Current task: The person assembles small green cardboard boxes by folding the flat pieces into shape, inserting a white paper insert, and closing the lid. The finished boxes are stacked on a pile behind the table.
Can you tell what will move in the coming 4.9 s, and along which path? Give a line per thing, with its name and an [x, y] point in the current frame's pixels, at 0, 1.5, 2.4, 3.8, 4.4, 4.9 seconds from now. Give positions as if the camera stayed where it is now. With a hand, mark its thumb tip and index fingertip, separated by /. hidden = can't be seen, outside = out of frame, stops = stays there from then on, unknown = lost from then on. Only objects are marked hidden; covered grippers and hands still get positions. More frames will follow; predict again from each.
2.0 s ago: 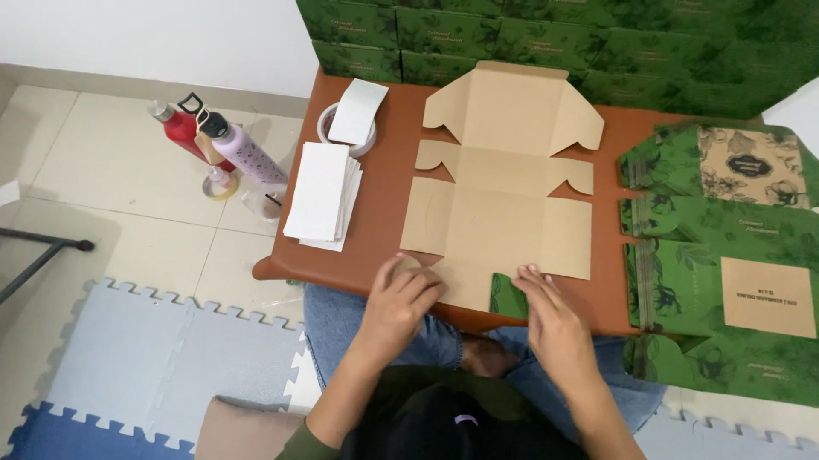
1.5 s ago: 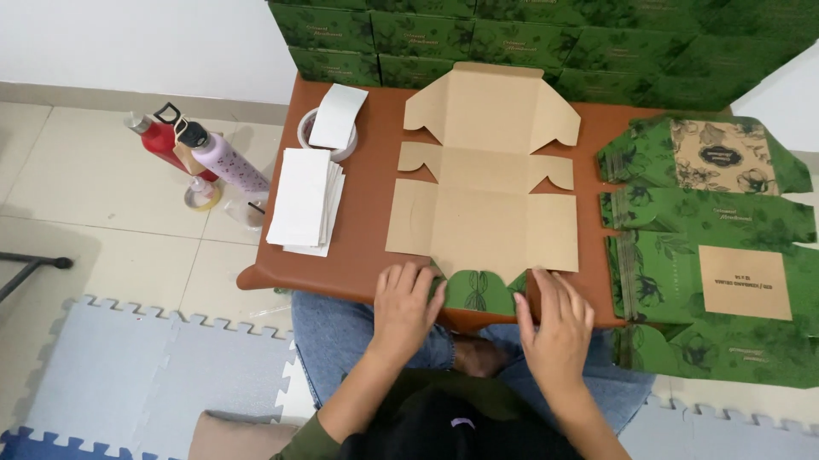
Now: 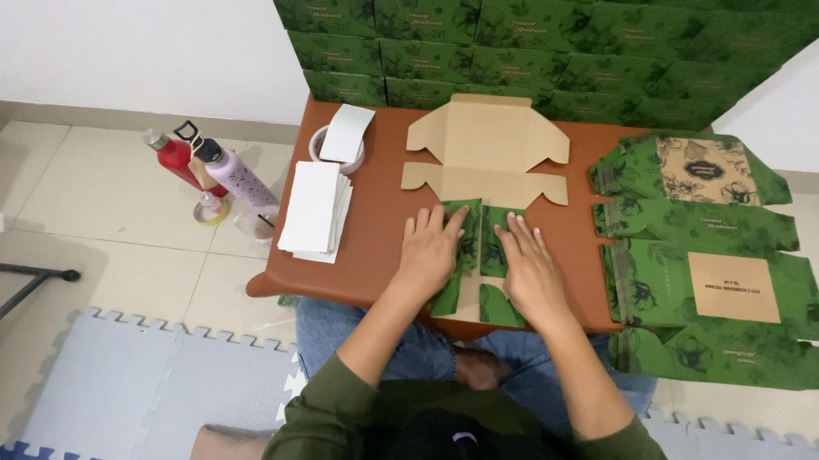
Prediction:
green cardboard box: [484, 211] [490, 238] [499, 236] [461, 218] [455, 219] [493, 226]
left hand: [461, 233]/[461, 217] [461, 208]/[457, 173] [466, 189]/[466, 160] [479, 261]/[491, 259] [507, 290]/[509, 295] [455, 305]/[461, 288]
right hand: [520, 268]/[495, 230] [512, 216]/[519, 188] [577, 173]/[568, 139] [535, 293]/[537, 289] [564, 290]/[549, 275] [508, 333]/[506, 326]

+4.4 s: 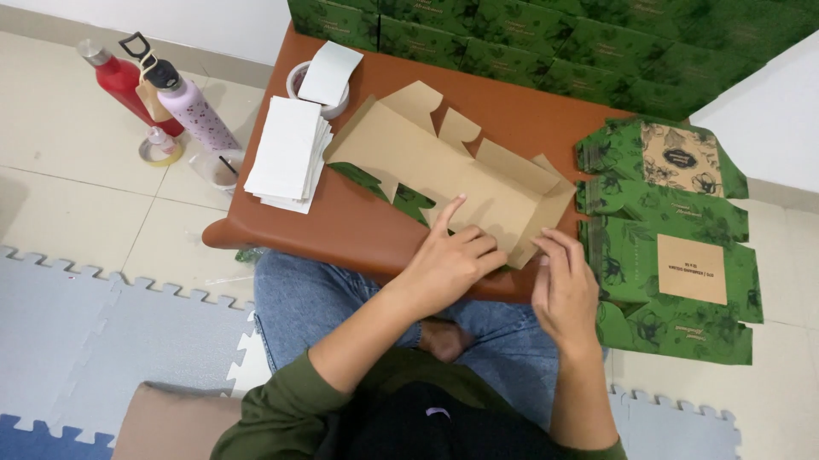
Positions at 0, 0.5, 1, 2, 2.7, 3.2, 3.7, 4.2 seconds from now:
green cardboard box: [448, 176] [489, 186] [470, 192] [479, 184] [474, 181] [478, 188] stops
left hand: [495, 254]/[495, 259] [444, 263]/[452, 245] [432, 292]/[418, 289] [447, 254]/[444, 251] [449, 252]/[448, 251] [437, 252]/[431, 221] [461, 289]/[487, 267] [465, 234]/[469, 236]
right hand: [549, 259]/[536, 242] [491, 297]/[489, 289] [466, 253]/[465, 253] [544, 229]/[530, 213] [494, 231]/[481, 223] [506, 235]/[484, 233] [505, 268]/[497, 254] [511, 257]/[500, 249]

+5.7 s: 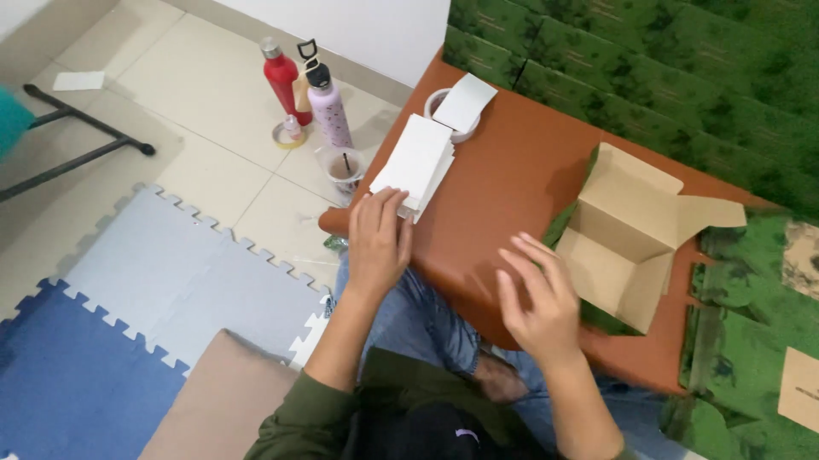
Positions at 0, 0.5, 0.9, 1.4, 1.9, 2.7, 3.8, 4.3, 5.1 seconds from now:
green cardboard box: [623, 245] [623, 245] [623, 245] [623, 245] [623, 245] [623, 245] [638, 254] [625, 269] [628, 267]
white paper insert: [412, 161] [412, 161] [414, 160] [493, 236] [627, 259] [607, 264] [654, 288] [654, 288] hidden
left hand: [412, 217]/[409, 195] [388, 213]/[396, 198] [388, 210]/[387, 198] [448, 227]/[415, 175] [575, 230]/[598, 228] [563, 236]/[563, 240] [574, 201]/[567, 198] [549, 248]/[567, 200] [537, 280]/[574, 250]
right hand: [504, 266]/[501, 250] [413, 195]/[410, 188] [414, 186]/[410, 180] [545, 269]/[558, 265] [645, 271]/[644, 274] [621, 261]/[617, 273] [715, 279]/[731, 257] [667, 314]/[693, 271] [682, 338]/[693, 309]

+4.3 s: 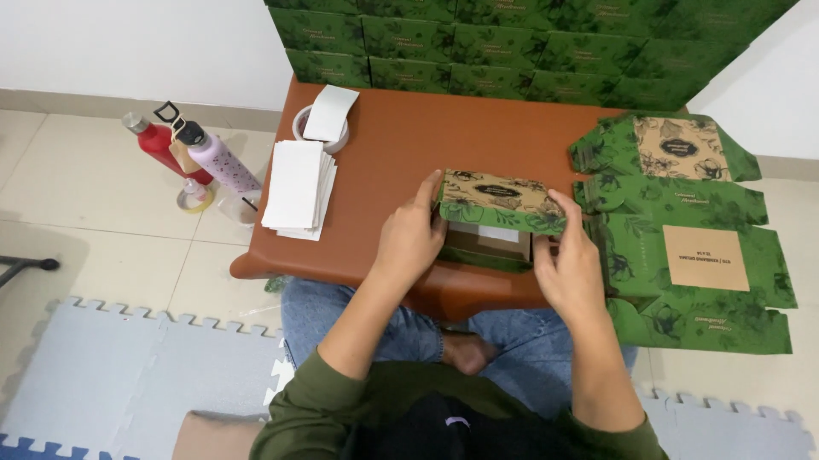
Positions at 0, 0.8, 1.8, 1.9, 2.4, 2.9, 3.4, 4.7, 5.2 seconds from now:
green cardboard box: [495, 215] [491, 213] [491, 221] [490, 220] [486, 218] outside outside outside hidden
left hand: [436, 220]/[435, 173] [424, 253]/[442, 215] [438, 252]/[434, 248] [438, 250]/[433, 250] [439, 254]/[430, 229] [280, 46]/[264, 9] outside [468, 264]/[466, 227] [561, 299]/[564, 247]
right hand: [546, 240]/[552, 196] [562, 256]/[560, 228] [536, 277]/[533, 266] [534, 277]/[532, 267] [519, 275]/[529, 259] [427, 70]/[431, 29] outside [480, 272]/[486, 231] [603, 301]/[622, 259]

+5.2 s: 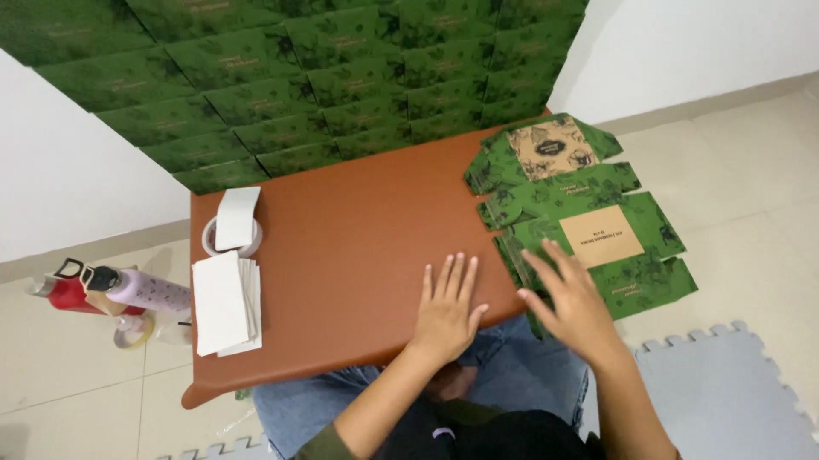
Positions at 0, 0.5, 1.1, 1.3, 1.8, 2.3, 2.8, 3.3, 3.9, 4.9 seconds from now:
green cardboard box: [582, 217] [582, 217] [582, 217] [582, 217] [566, 216] [573, 216] [479, 224] [402, 258] [378, 254] [376, 255]
left hand: [489, 306]/[475, 260] [543, 293]/[509, 236] [553, 314]/[513, 236] [553, 317]/[514, 237] [551, 315]/[512, 237] [551, 309]/[509, 237] [528, 364]/[454, 261] [464, 377]/[436, 294] [384, 333]/[380, 342] [380, 373]/[370, 313]
right hand: [518, 298]/[520, 257] [546, 345]/[552, 299] [554, 346]/[555, 298] [564, 324]/[557, 301] [577, 331]/[582, 312] [692, 292]/[693, 289] [643, 247]/[630, 204] [551, 283]/[545, 268] [512, 313]/[518, 298] [455, 344]/[454, 280]

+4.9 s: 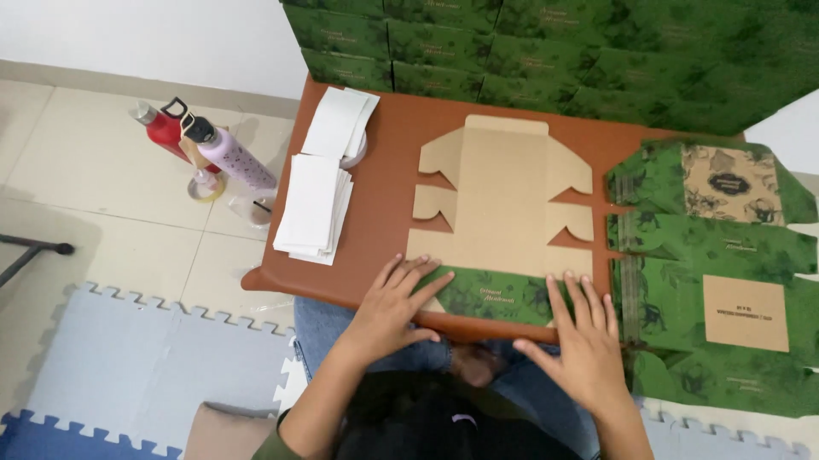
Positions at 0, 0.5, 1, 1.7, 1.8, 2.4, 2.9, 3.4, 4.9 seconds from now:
green cardboard box: [502, 230] [502, 232] [502, 234] [501, 252] [487, 261] [477, 266] [488, 266] [494, 261] [459, 253]
left hand: [436, 338]/[451, 278] [416, 250]/[408, 241] [427, 236]/[416, 204] [443, 231]/[421, 180] [472, 261]/[450, 207] [485, 273]/[465, 221] [486, 274]/[466, 223] [533, 308]/[519, 283] [451, 307]/[437, 264]
right hand: [519, 343]/[548, 280] [577, 288]/[609, 276] [484, 276]/[485, 245] [510, 308]/[537, 272] [495, 323]/[521, 285] [500, 280]/[533, 236] [518, 329]/[545, 286] [570, 293]/[573, 295] [523, 289]/[528, 258]

